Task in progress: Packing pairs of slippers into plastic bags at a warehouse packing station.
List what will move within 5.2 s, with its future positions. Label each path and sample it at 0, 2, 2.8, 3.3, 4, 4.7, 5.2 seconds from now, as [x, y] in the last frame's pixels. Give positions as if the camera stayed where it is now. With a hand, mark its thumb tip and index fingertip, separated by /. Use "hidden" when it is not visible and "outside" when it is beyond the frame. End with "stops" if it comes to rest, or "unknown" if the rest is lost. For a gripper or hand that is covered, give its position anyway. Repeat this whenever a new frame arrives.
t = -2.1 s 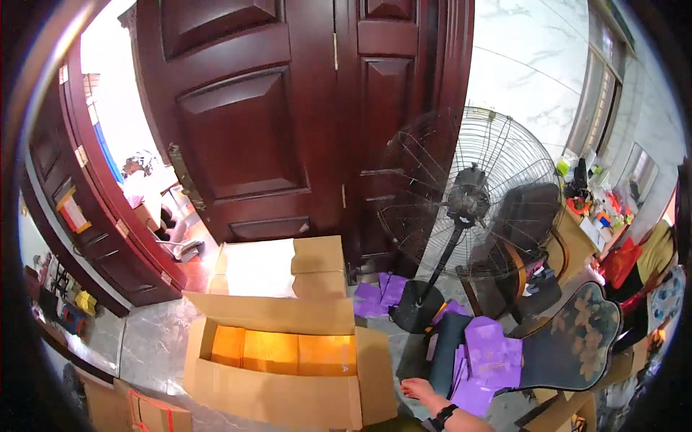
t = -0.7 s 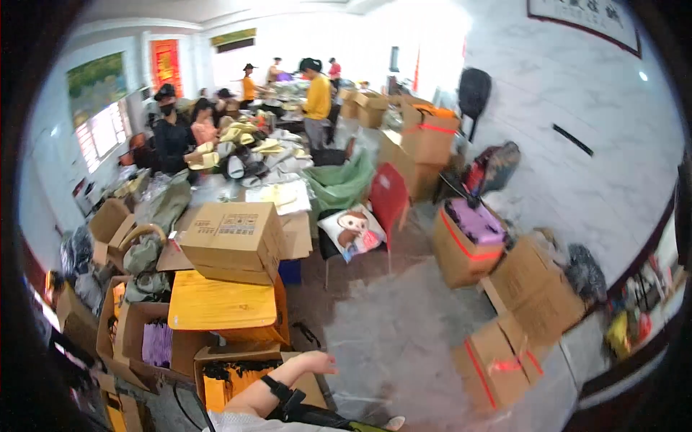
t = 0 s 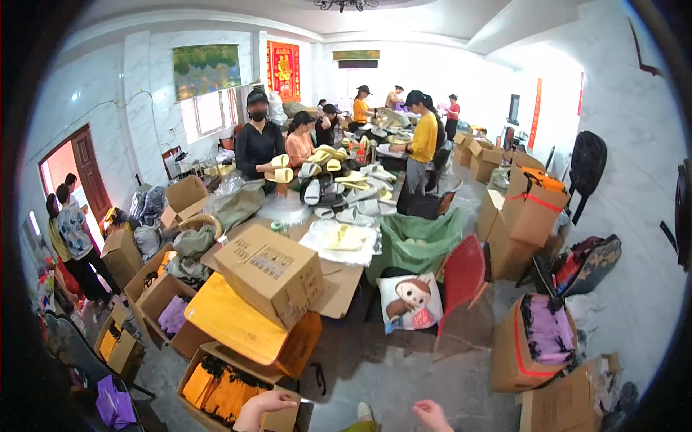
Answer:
cartoon print cushion: [410, 301] [441, 276] [421, 249] [421, 249] hidden hidden hidden
left hand: [296, 404]/[288, 399] [369, 311]/[355, 317] [356, 365]/[345, 369] [358, 366]/[355, 374] [371, 294]/[379, 299] [392, 295]/[392, 305] [389, 290]/[385, 295]
right hand: [414, 409]/[415, 404] [464, 293]/[458, 291] [392, 330]/[393, 332] [372, 310]/[376, 314] [395, 293]/[395, 299] [397, 288]/[392, 293] [377, 276]/[371, 271]

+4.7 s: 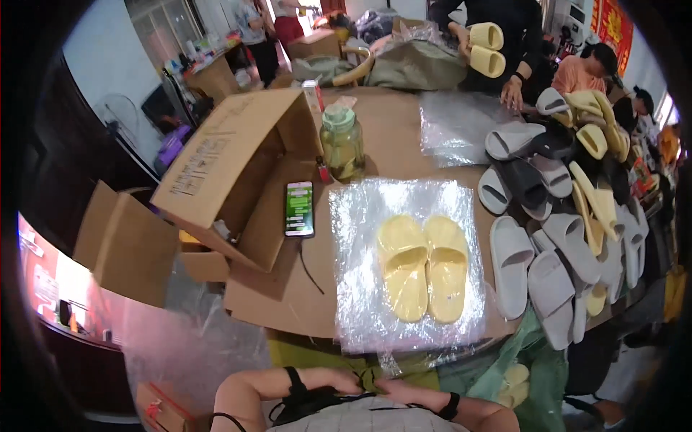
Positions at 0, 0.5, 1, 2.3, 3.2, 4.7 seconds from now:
bagged pair of yellow slippers: [423, 267] [423, 267] [423, 267] [423, 267] [412, 238] [408, 256]
left hand: [361, 392]/[348, 390] [360, 389]/[354, 382] [353, 295]/[333, 270] [353, 309]/[336, 265] [362, 235]/[360, 208] [360, 291]/[356, 281]
right hand: [374, 400]/[376, 389] [395, 362]/[406, 348] unknown

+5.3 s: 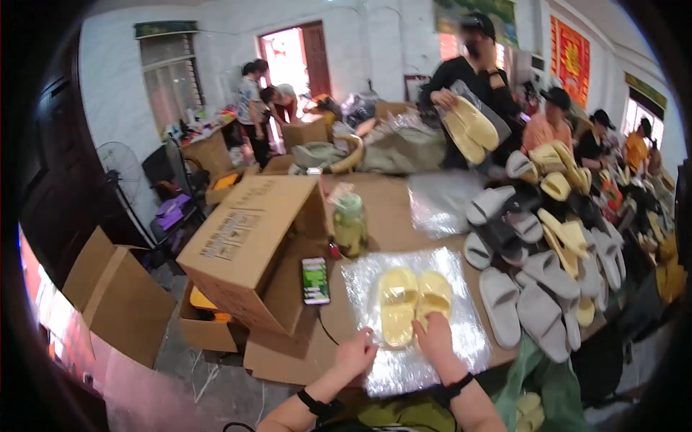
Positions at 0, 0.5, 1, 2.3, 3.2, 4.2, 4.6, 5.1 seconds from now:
bagged pair of yellow slippers: [414, 306] [410, 301] [409, 304] [409, 301] [559, 360] hidden hidden hidden
pair of light gray slippers: [547, 301] [547, 301] [547, 301] [547, 301] [547, 301] [547, 301] [546, 292] [552, 287]
left hand: [376, 346]/[370, 331] [378, 348]/[371, 332] [381, 351]/[374, 336] [380, 357]/[372, 338] [376, 369]/[368, 334] stops
right hand: [414, 323]/[428, 318] [406, 305]/[419, 306] [449, 345]/[459, 329] [401, 311]/[419, 313] [557, 372]/[560, 371] [552, 325]/[575, 308] [568, 291]/[587, 280] [581, 278]/[587, 274]

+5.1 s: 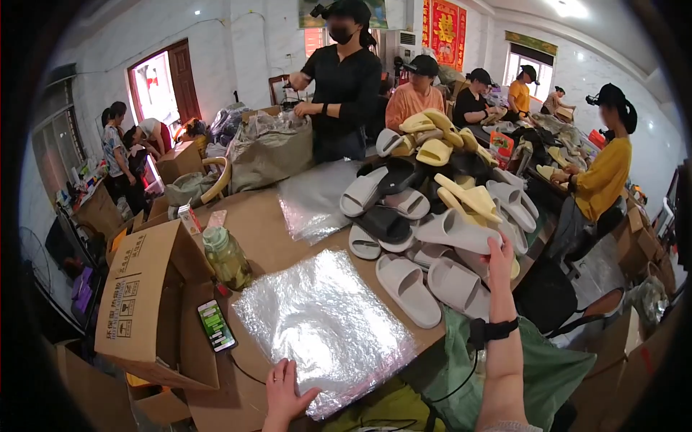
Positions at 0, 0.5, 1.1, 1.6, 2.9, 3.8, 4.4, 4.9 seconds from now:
pair of light gray slippers: [458, 259] [458, 270] [478, 330] [367, 327] [349, 331] [387, 326] [370, 348] [372, 347]
smartphone with green screen: [216, 325] [216, 325] [216, 325] [216, 325] [216, 325] [216, 325] [219, 323] [186, 313]
left hand: [318, 391]/[293, 365] [318, 392]/[291, 365] [320, 391]/[295, 364] [316, 387]/[308, 361] [241, 376]/[216, 364] [267, 349]/[232, 332] [243, 338]/[204, 323] [208, 327]/[176, 319]
right hand: [490, 238]/[497, 230] [484, 289]/[491, 273] [493, 326]/[503, 312] [379, 330]/[393, 310] [356, 327]/[363, 320] [397, 320]/[401, 314] [374, 346]/[383, 341] [376, 345]/[384, 340]

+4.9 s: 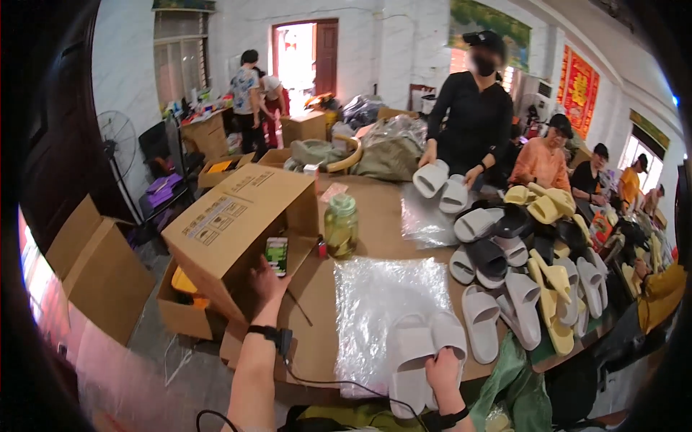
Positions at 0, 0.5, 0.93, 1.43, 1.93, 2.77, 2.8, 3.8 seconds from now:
pair of light gray slippers: [426, 359] [425, 357] [463, 350] [472, 386] [434, 393] [438, 392] [436, 392] [406, 328]
left hand: [288, 277]/[261, 257] [375, 356]/[378, 327] [376, 352]/[381, 326] [377, 360]/[380, 352] [387, 361]/[384, 352] [393, 358]/[397, 354] [394, 360]/[399, 356] [379, 373]/[387, 369]
right hand: [430, 358]/[438, 358] [430, 355]/[438, 353] [472, 353]/[475, 342] [478, 391]/[485, 376] [448, 408]/[448, 390] [444, 406]/[450, 402] [445, 403]/[453, 400] [400, 375]/[410, 347]

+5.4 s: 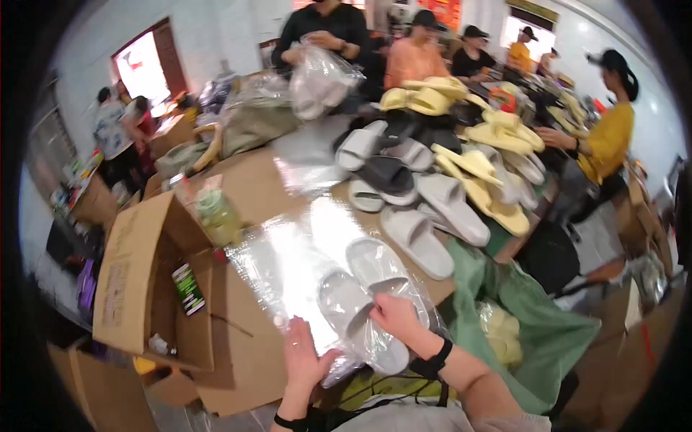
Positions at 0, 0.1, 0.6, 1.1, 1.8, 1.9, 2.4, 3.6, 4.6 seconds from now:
pair of light gray slippers: [373, 300] [409, 300] [509, 325] [510, 330] [517, 350] stops
clear plastic bag: [370, 294] [409, 300] [508, 325] [510, 330] [517, 350] stops
pair of yellow slippers: [467, 172] [467, 172] [467, 172] [467, 172] [471, 145] [469, 125] [386, 259] [348, 294] [344, 287]
right hand: [375, 310]/[383, 306] [409, 322]/[417, 320] [515, 327]/[518, 332] [471, 222]/[478, 211] [499, 170]/[496, 170] [509, 158]/[504, 157] [430, 175]/[412, 175] [355, 297]/[365, 274] [344, 289]/[358, 279]

